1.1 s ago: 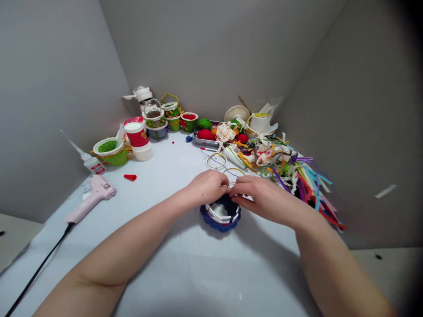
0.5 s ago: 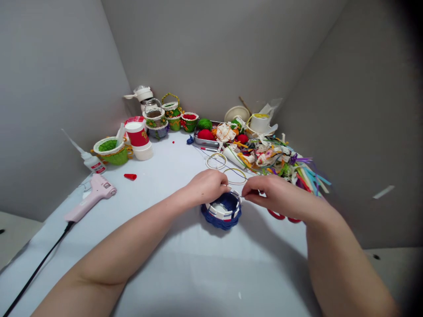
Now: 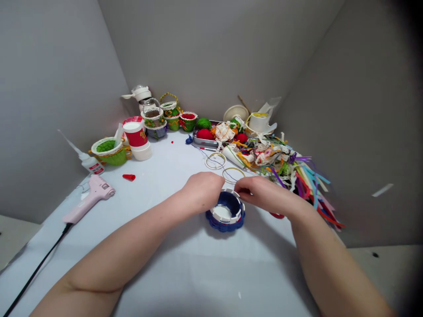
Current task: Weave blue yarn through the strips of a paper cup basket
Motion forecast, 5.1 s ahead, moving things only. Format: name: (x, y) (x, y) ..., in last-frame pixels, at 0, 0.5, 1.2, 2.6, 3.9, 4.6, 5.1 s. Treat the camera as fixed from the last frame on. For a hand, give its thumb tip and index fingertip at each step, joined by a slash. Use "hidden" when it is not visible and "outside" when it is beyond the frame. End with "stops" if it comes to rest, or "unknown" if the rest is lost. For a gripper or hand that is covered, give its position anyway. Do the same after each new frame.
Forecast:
paper cup basket woven with blue yarn: (225, 212) (226, 216) (225, 214) (227, 215) (228, 219) (228, 203) (227, 204)
left hand: (216, 190)/(217, 193) (230, 194)/(232, 194) (230, 188)/(229, 192) (226, 193)/(223, 195) (237, 198)/(237, 201) (225, 214)/(224, 207) (219, 211)/(222, 204)
right hand: (243, 195)/(239, 200) (235, 196)/(233, 201) (241, 193)/(236, 198) (250, 200)/(248, 207) (251, 215)/(252, 224) (248, 211)/(237, 205) (233, 212)/(233, 217)

